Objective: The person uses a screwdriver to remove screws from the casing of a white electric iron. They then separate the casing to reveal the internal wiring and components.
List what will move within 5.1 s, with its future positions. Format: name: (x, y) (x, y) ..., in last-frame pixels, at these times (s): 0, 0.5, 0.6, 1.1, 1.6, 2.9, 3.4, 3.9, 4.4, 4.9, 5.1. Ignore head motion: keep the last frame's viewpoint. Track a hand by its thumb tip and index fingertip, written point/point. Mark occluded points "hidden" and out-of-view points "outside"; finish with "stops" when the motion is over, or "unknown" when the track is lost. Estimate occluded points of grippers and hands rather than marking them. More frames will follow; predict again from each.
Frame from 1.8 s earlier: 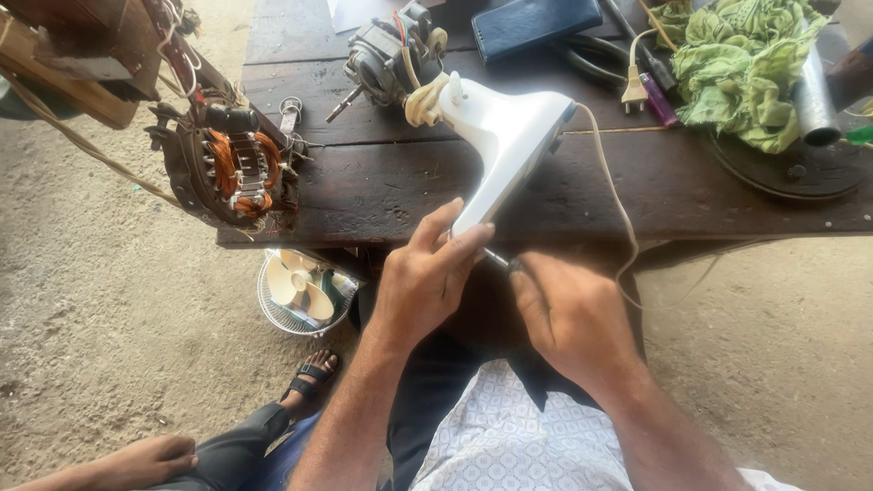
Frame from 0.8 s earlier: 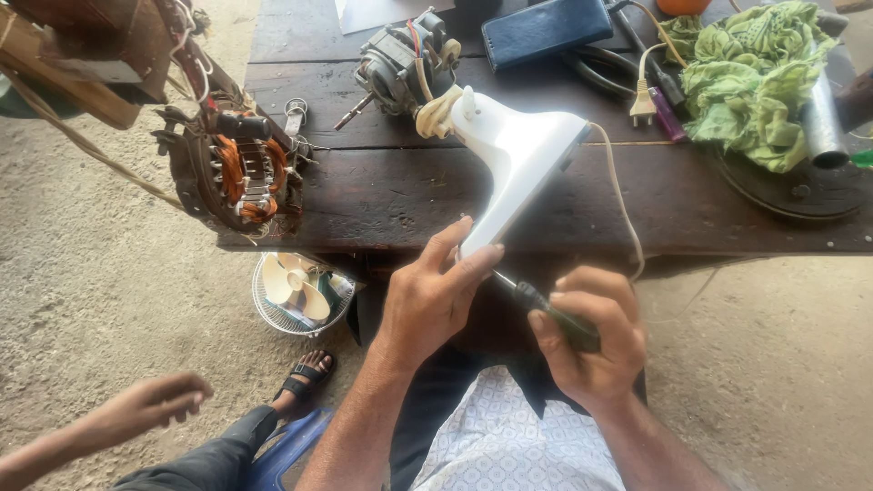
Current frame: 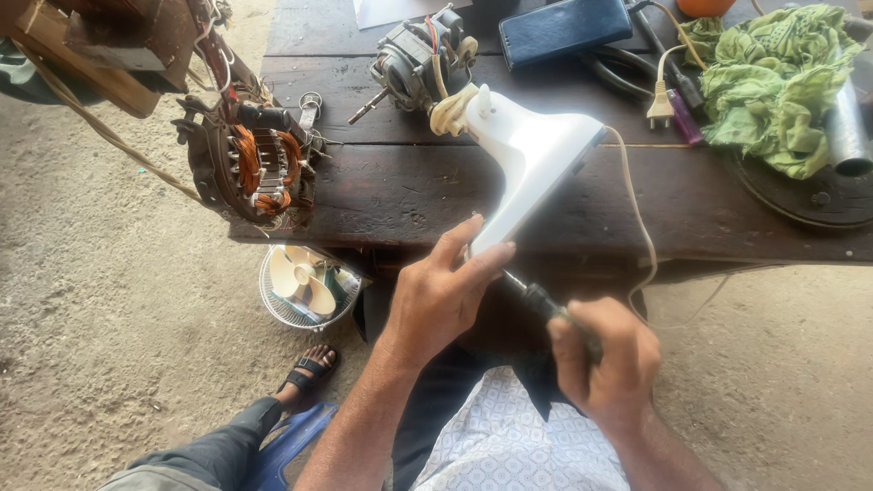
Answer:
dark green-handled screwdriver: (540, 301) (541, 300) (544, 298) (543, 297) (545, 297) (558, 308) (593, 235) (576, 236) (568, 240) (559, 245) (566, 241)
small black rubber foot: hidden hidden hidden hidden (489, 265) (496, 271) (435, 220) (391, 182) stops
left hand: (496, 265)/(507, 247) (502, 265)/(509, 244) (502, 267)/(507, 244) (503, 266)/(506, 243) (501, 274)/(505, 223) (503, 277)/(504, 254) (408, 201)/(399, 165) (535, 228)/(521, 157) (518, 228)/(524, 174) stops
right hand: (553, 321)/(568, 307) (555, 331)/(561, 317) (555, 331)/(564, 320) (558, 329)/(572, 298) (564, 326)/(578, 316) (568, 336)/(577, 321) (604, 258)/(613, 239) (595, 255)/(590, 239) (561, 256)/(571, 227) (559, 246)/(539, 261) (558, 249)/(575, 223)

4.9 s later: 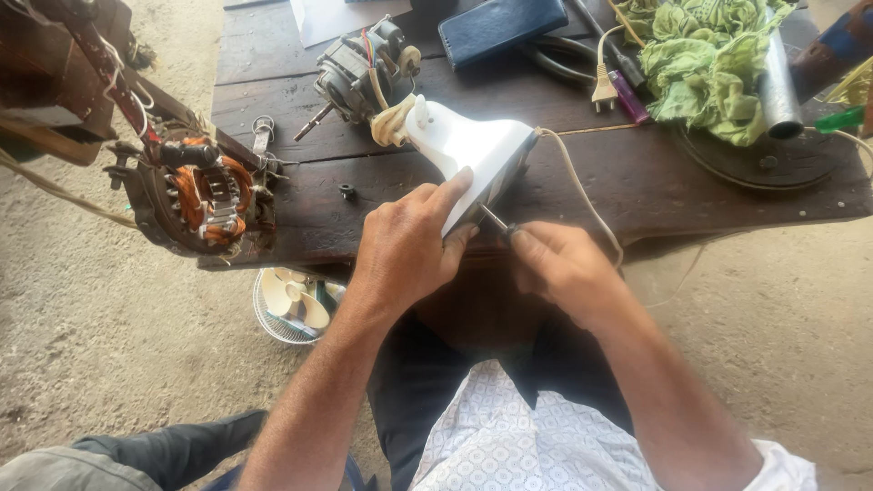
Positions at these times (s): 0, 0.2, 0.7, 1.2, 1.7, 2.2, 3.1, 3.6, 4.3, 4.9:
left hand: (469, 227)/(466, 172) (470, 227)/(469, 171) (466, 225)/(460, 172) (479, 227)/(466, 171) (480, 220)/(466, 179) (479, 220)/(462, 184) (470, 218)/(481, 191) (472, 218)/(479, 195) (470, 217)/(475, 198) (462, 217)/(485, 182)
right hand: (513, 236)/(500, 252) (512, 240)/(525, 211) (518, 234)/(511, 249) (522, 225)/(522, 243) (513, 241)/(533, 217) (508, 236)/(525, 222) (507, 238)/(522, 231) (510, 232)/(518, 226) (511, 232)/(527, 217) (503, 243)/(527, 216)

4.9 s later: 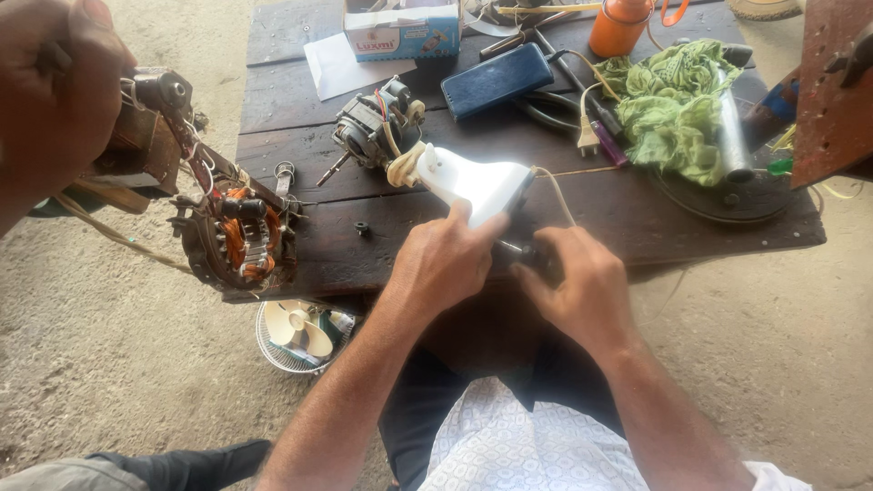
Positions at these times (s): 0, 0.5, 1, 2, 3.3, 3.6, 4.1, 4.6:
dark green-handled screwdriver: (535, 254) (532, 255) (532, 254) (535, 252) (534, 252) (530, 254) (545, 263) (549, 275)
left hand: (480, 244)/(500, 212) (483, 247)/(491, 224) (483, 244)/(492, 223) (480, 245)/(488, 224) (481, 238)/(484, 228) (488, 234)/(489, 227) (497, 227)/(499, 222) (368, 222)/(363, 215)
right hand: (518, 267)/(538, 243) (518, 266)/(535, 244) (520, 263)/(536, 247) (524, 258)/(535, 234) (525, 254)/(538, 240) (523, 254)/(525, 247) (534, 271)/(547, 257) (547, 283)/(549, 261)

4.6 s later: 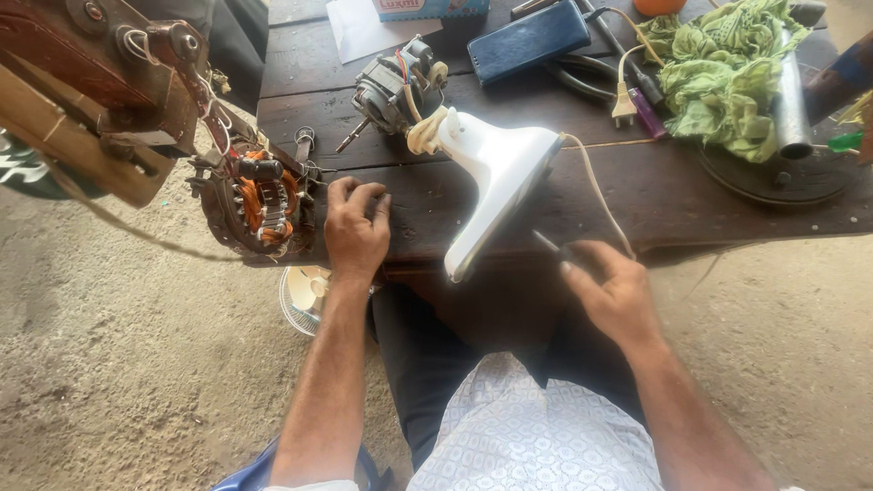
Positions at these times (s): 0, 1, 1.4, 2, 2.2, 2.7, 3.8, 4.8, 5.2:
white plastic appliance casing: (499, 166) (499, 161) (499, 165) (501, 172) (504, 175) (501, 174) (504, 163) (505, 156) (514, 151)
dark green-handled screwdriver: (570, 258) (539, 243) (536, 251) (528, 265) (531, 262) (532, 258) (505, 301) (507, 290) (514, 289)
left hand: (384, 197)/(379, 189) (494, 271)/(467, 208) (475, 267)/(464, 216) (467, 276)/(466, 223) (462, 279)/(468, 223) (459, 281)/(466, 224) (484, 282)/(461, 208) (483, 273)/(469, 226) (491, 280)/(470, 215)
right hand: (567, 266)/(570, 243) (539, 249)/(545, 237) (535, 257)/(539, 251) (538, 251)/(523, 278) (528, 252)/(520, 262) (517, 260)/(528, 254) (507, 297)/(501, 305) (495, 296)/(509, 269) (516, 286)/(515, 307)

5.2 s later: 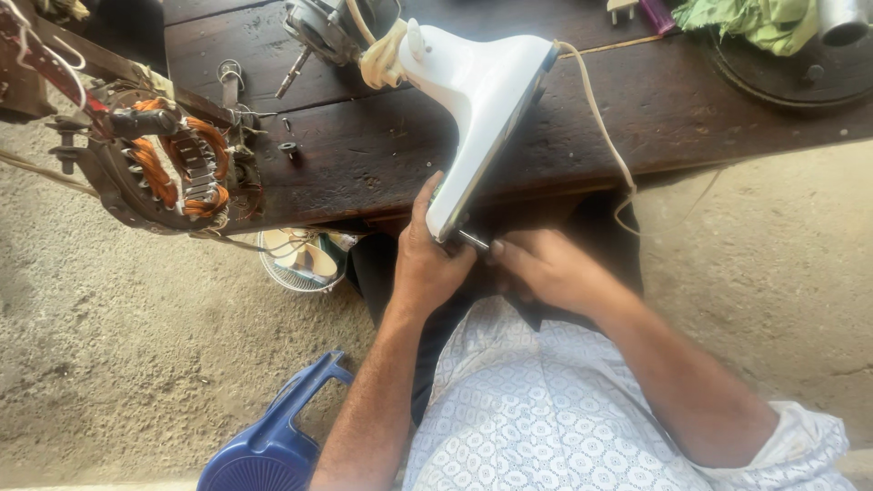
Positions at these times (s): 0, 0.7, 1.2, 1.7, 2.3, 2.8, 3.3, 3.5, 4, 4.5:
white plastic appliance casing: (483, 90) (480, 82) (478, 74) stops
dark green-handled screwdriver: (495, 251) (503, 246) (511, 235) (509, 238) stops
left hand: (469, 244)/(438, 173) (477, 246)/(436, 176) (482, 241)/(435, 171) (475, 246)/(439, 176) (467, 249)/(453, 195) (456, 234)/(448, 203) (459, 231)/(450, 201) stops
right hand: (496, 249)/(497, 270) (503, 251)/(503, 263) (517, 231)/(520, 248) (508, 233)/(518, 219) (503, 234)/(513, 221) (494, 248)/(517, 228) (497, 249)/(519, 234) (506, 235)/(521, 247) (512, 243)/(525, 253) (508, 247)/(520, 255)

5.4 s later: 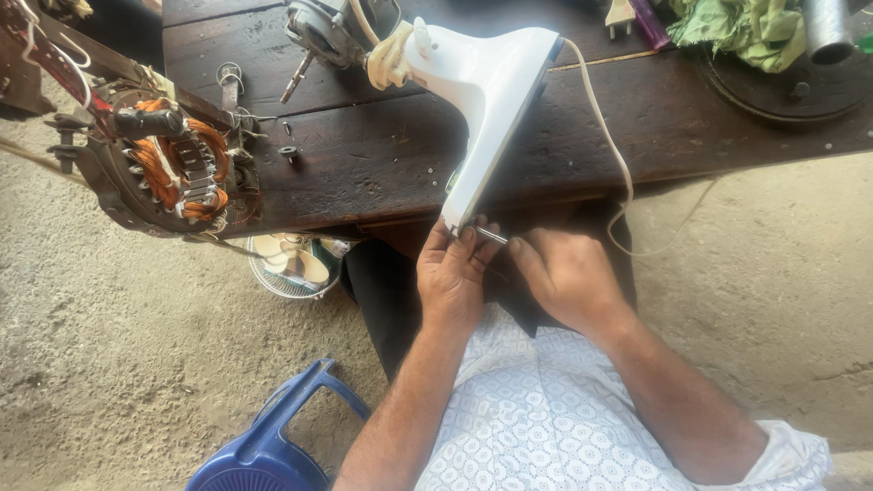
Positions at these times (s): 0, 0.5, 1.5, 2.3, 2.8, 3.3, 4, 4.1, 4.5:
white plastic appliance casing: (490, 83) (486, 87) (494, 118) (495, 113) (468, 145) (463, 154) stops
dark green-handled screwdriver: (514, 245) (516, 252) (548, 279) (599, 183) (590, 171) (562, 172) (550, 173) (549, 177) (573, 168)
small black rubber foot: (471, 225) (467, 239) hidden (345, 176) stops
left hand: (467, 230)/(464, 212) (469, 244)/(465, 219) (324, 193)/(324, 181) (541, 140)/(498, 51) (486, 171)/(508, 88) (486, 173)/(514, 103) (487, 169)/(517, 102) (489, 172)/(525, 107) (493, 177)/(535, 117)
right hand: (515, 243)/(526, 259) (510, 263)/(526, 247) (537, 290)/(548, 266) (601, 202)/(602, 174) (593, 185)/(591, 162) (567, 183)/(569, 159) (562, 178)/(542, 187) (560, 173)/(535, 196) (577, 181)/(582, 143)

